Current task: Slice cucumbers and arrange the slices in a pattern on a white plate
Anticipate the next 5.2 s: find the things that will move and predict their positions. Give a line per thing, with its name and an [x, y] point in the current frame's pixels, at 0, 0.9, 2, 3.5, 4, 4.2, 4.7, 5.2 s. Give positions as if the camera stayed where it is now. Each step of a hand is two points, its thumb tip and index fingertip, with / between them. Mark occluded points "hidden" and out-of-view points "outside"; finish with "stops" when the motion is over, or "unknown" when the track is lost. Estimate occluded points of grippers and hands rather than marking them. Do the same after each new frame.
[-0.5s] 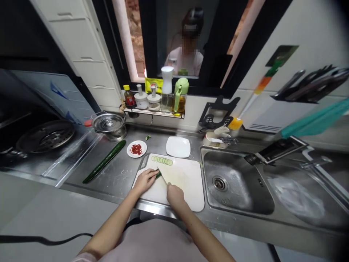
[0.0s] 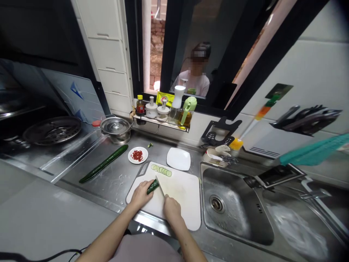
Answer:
kitchen knife: [161, 190] [161, 190] [174, 193] [179, 202] [173, 200] [173, 200] [172, 198] [171, 196]
short cucumber piece: [152, 187] [144, 165] [143, 168] stops
left hand: [150, 191]/[153, 179] [146, 167]/[146, 159] [159, 179]/[160, 177] stops
right hand: [169, 202]/[165, 199] [169, 203]/[165, 200] [181, 202]/[180, 190] [184, 210]/[184, 212] [179, 208]/[178, 210] [178, 208]/[178, 209] [179, 209]/[176, 207] [180, 208]/[175, 204]

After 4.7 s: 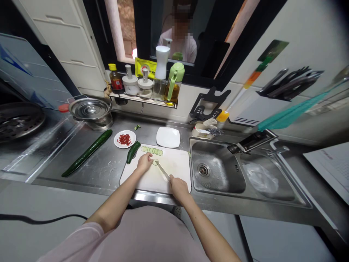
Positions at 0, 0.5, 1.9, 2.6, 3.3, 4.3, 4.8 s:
kitchen knife: [166, 173] [165, 172] [165, 172] [165, 173] [168, 178] [173, 175] [175, 177]
round cucumber slice: [155, 162] [155, 162] [155, 162] [155, 162] [156, 162] [143, 156] [143, 156]
left hand: [151, 160]/[152, 157] [152, 160]/[152, 157] [152, 160]/[152, 157] [152, 161]/[152, 157] [152, 162]/[154, 159] [139, 154]/[142, 153] [145, 154]/[147, 151]
right hand: [173, 181]/[171, 180] [173, 180]/[170, 178] [172, 180]/[169, 178] [173, 183]/[170, 180] [177, 187]/[174, 185] [177, 182]/[176, 183] [180, 184]/[178, 185]

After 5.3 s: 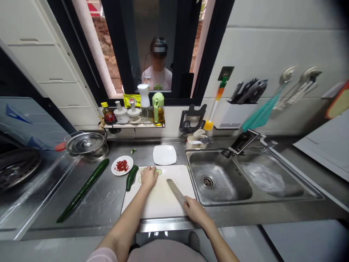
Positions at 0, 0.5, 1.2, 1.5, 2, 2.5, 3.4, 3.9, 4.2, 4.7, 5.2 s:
kitchen knife: [178, 194] [180, 195] [168, 194] [166, 193] [165, 195] [164, 193] [162, 191] stops
round cucumber slice: [159, 172] [159, 173] [153, 183] stops
left hand: [157, 171]/[155, 168] [156, 173]/[158, 171] [149, 181]/[151, 180] stops
right hand: [185, 203]/[184, 204] [186, 203]/[185, 204] [175, 200]/[175, 201] [173, 200]/[174, 202] [176, 204]/[173, 202] [176, 205]/[171, 201] [172, 200]/[168, 198] stops

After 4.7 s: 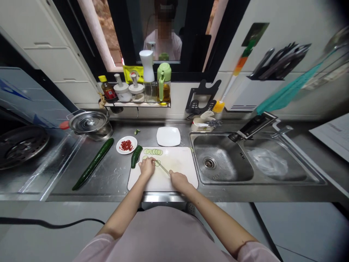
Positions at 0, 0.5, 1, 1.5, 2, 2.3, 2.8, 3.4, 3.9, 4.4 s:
kitchen knife: [165, 170] [166, 170] [167, 172] [174, 173] [174, 169] [173, 169] [175, 169] [182, 169] [182, 167] [179, 167]
round cucumber slice: [158, 163] [158, 163] [158, 163] [158, 163] [149, 162] [146, 160] [146, 158] hidden hidden [145, 158]
round cucumber slice: [160, 152] [160, 152] [160, 152] [160, 152] [160, 152] [160, 152] [160, 152] [160, 152] [161, 153] [163, 161]
left hand: [152, 162]/[155, 161] [152, 162]/[155, 161] [152, 163]/[155, 161] [155, 162]/[156, 161] [145, 162]/[147, 161] [142, 160]/[145, 160] [143, 159]/[145, 159] [157, 154]/[157, 151] [157, 153]/[160, 152] [159, 160]/[160, 157]
right hand: [175, 178]/[171, 175] [175, 179]/[171, 176] [176, 181]/[172, 177] [180, 180]/[179, 179] [180, 177]/[179, 176] [180, 177]/[179, 177] [181, 177]/[180, 177] [188, 178]/[187, 175] [188, 177]/[188, 175] [185, 175]/[185, 174]

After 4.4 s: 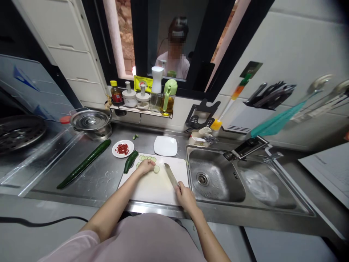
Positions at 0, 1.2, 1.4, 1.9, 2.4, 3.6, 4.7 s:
kitchen knife: [172, 178] [163, 179] [161, 177] [161, 176] [160, 176] [161, 177] [167, 183]
right hand: [177, 187]/[177, 187] [171, 188]/[168, 186] [170, 186]/[167, 184] [169, 185]/[166, 183] [169, 185]/[166, 183] [169, 187]/[166, 184] [173, 193]/[172, 193]

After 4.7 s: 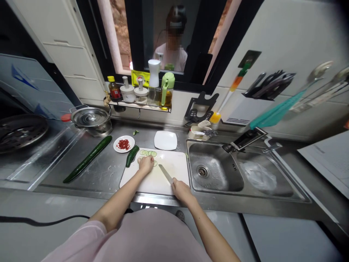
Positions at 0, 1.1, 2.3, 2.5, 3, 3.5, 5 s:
kitchen knife: [167, 175] [167, 174] [168, 174] [168, 175] [166, 175] [165, 175] [162, 170]
round cucumber slice: [155, 164] [141, 160] hidden hidden hidden hidden hidden
round cucumber slice: [154, 154] [154, 154] [154, 154] [155, 158] [155, 163] stops
left hand: [151, 162]/[153, 162] [138, 161]/[139, 162] [151, 154]/[153, 153] [151, 156]/[153, 155] [152, 161]/[153, 160] stops
right hand: [173, 184]/[173, 184] [174, 183]/[173, 183] [174, 183]/[173, 183] [173, 183]/[173, 183] [173, 182]/[172, 182] [172, 183]/[170, 182] [170, 177]/[166, 176]

